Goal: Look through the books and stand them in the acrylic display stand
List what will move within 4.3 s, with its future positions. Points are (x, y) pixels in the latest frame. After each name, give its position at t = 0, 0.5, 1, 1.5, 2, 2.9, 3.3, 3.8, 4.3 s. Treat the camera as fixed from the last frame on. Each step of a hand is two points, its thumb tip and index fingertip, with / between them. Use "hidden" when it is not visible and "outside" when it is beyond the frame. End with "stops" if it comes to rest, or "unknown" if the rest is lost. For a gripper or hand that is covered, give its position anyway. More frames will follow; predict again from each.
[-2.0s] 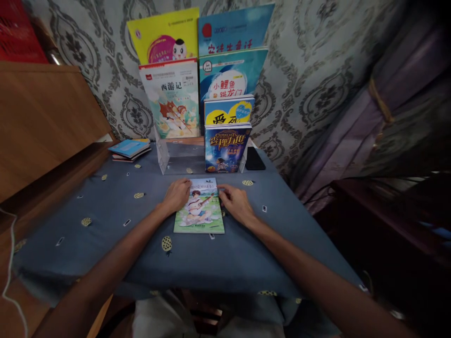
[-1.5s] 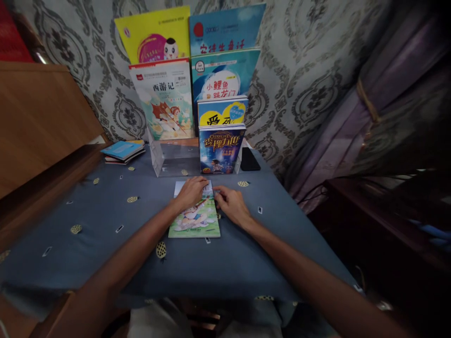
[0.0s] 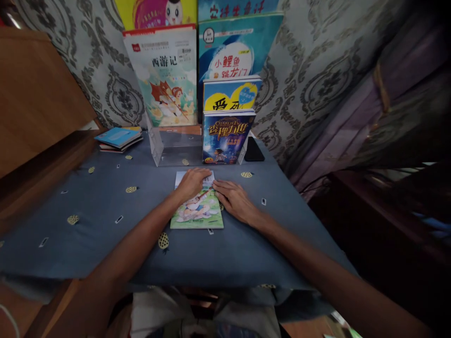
left hand: (200, 178)/(213, 174) (206, 191)/(215, 186) (203, 224)/(222, 222) (203, 203)/(212, 197) (184, 180)/(188, 173) (177, 182)/(185, 175) (177, 182)/(185, 175) (177, 182)/(184, 175) (174, 220)/(185, 205)
right hand: (216, 193)/(207, 188) (218, 197)/(208, 192) (218, 197)/(208, 192) (215, 201)/(209, 192) (216, 201)/(210, 192) (177, 211)/(169, 206) (182, 241)/(170, 232) (220, 240)/(204, 227) (220, 240)/(205, 227)

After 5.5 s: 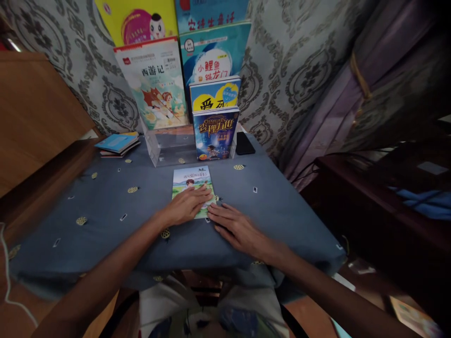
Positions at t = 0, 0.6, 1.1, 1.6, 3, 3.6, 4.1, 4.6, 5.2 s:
left hand: (204, 204)/(215, 199) (190, 179)/(195, 172) (190, 179)/(195, 172) (190, 179)/(195, 173) (206, 232)/(215, 220) (198, 213)/(204, 202) (179, 179)/(180, 173) (179, 172)/(179, 172) (174, 167)/(173, 171)
right hand: (215, 226)/(201, 216) (210, 222)/(202, 207) (201, 176)/(197, 171) (214, 216)/(201, 204) (224, 220)/(209, 210) (220, 220)/(210, 206) (202, 177)/(200, 170) (202, 175)/(201, 169) (199, 166)/(197, 171)

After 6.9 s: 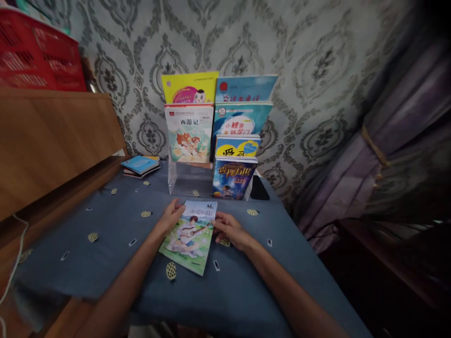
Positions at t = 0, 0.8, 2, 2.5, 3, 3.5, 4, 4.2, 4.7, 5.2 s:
green paperback with boy playing guitar: (192, 233) (189, 218) (191, 218) (193, 215) (192, 211) (189, 224) (188, 230) (186, 231) (186, 226) (179, 206)
left hand: (185, 205)/(181, 200) (179, 205)/(181, 202) (181, 212)/(183, 208) (182, 209)/(188, 209) (185, 223)/(193, 217) (185, 226)/(192, 215) (184, 213)/(189, 215) (183, 210)/(188, 214) (179, 207)/(186, 213) (163, 207)/(173, 200)
right hand: (208, 222)/(206, 220) (209, 218)/(202, 210) (209, 227)/(204, 220) (210, 226)/(204, 220) (212, 220)/(205, 221) (203, 229)/(204, 221) (202, 232)/(204, 225) (202, 233)/(203, 227) (203, 228)/(201, 224) (199, 211)/(194, 210)

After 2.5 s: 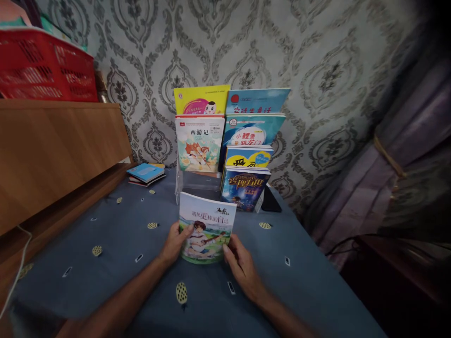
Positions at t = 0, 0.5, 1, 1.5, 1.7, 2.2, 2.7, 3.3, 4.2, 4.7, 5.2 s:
green paperback with boy playing guitar: (206, 231) (203, 228) (203, 233) (202, 237) (200, 240) (198, 240) (189, 222) (194, 214) (198, 151) (197, 167) (197, 165)
left hand: (193, 224)/(198, 223) (196, 239)/(203, 231) (196, 242)/(201, 228) (194, 227)/(197, 228) (192, 223)/(197, 228) (188, 220)/(195, 226) (172, 220)/(180, 212) (175, 197)/(184, 203) unknown
right hand: (224, 244)/(215, 236) (224, 236)/(216, 236) (216, 246)/(215, 236) (215, 250)/(216, 241) (215, 251)/(214, 243) (216, 246)/(212, 240) (211, 225)/(204, 225) (211, 221)/(205, 221) (215, 162)/(211, 158) (212, 172)/(210, 160) (205, 174)/(213, 157)

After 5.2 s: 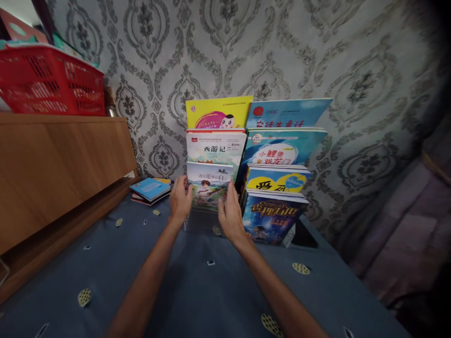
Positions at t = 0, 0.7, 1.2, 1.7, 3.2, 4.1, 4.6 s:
left hand: (190, 185)/(190, 179) (192, 187)/(192, 175) (189, 184)/(192, 177) (189, 183)/(190, 173) (160, 197)/(154, 190) (153, 200)/(153, 199) (140, 202)/(140, 199)
right hand: (220, 199)/(230, 179) (220, 197)/(225, 179) (221, 198)/(223, 181) (221, 198)/(225, 178) (231, 192)/(222, 177) (229, 194)/(214, 189) (234, 191)/(219, 188)

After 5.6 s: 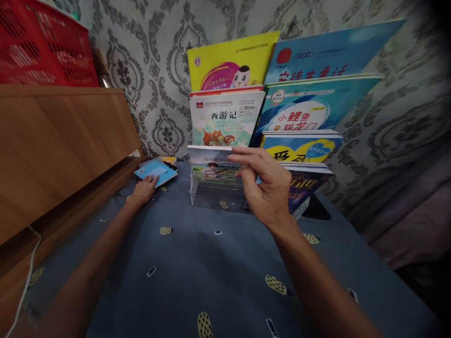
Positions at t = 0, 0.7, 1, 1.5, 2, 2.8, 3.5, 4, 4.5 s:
blue paperback with girl on front cover: (156, 173) (161, 218) (165, 231) (186, 238) (234, 251) (233, 250) (235, 253) (249, 245) (225, 269)
left hand: (154, 187)/(159, 177) (167, 246)/(169, 230) (184, 264)/(185, 254) (167, 237)/(165, 225) (204, 243)/(207, 236) (208, 237)/(213, 226) (248, 286)/(251, 260) (229, 240)/(221, 250) (204, 241)/(202, 238)
right hand: (244, 165)/(224, 161) (192, 209)/(176, 206) (184, 250)/(176, 240) (202, 248)/(196, 236) (210, 259)/(203, 242) (252, 245)/(247, 227) (258, 240)/(248, 227) (283, 228)/(263, 241) (267, 232)/(256, 231)

